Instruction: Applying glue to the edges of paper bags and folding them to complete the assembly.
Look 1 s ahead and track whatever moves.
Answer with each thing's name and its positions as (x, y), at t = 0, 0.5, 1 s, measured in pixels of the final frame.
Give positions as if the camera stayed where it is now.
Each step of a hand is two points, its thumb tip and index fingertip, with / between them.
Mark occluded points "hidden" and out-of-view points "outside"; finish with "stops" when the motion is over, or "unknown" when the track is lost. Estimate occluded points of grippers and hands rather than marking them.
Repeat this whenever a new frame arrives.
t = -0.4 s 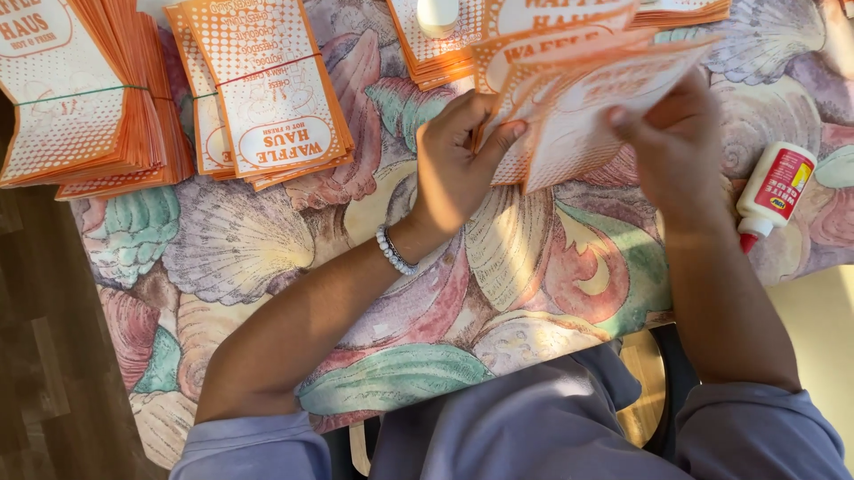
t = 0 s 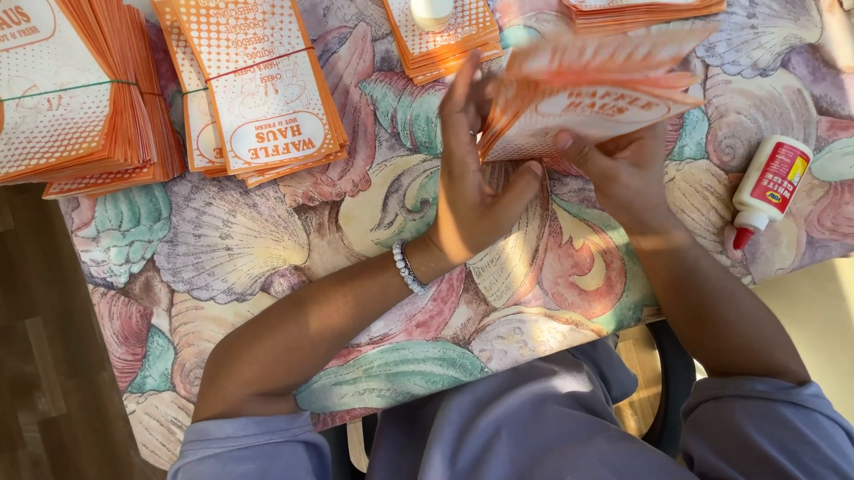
bunch of orange and white Waffle Haus paper bags: (587, 93) (541, 80) outside
left hand: (526, 159)/(481, 64) (514, 117)/(515, 100) (665, 11)/outside
right hand: (554, 135)/(566, 101) (549, 138)/(566, 102) (698, 38)/(702, 47)

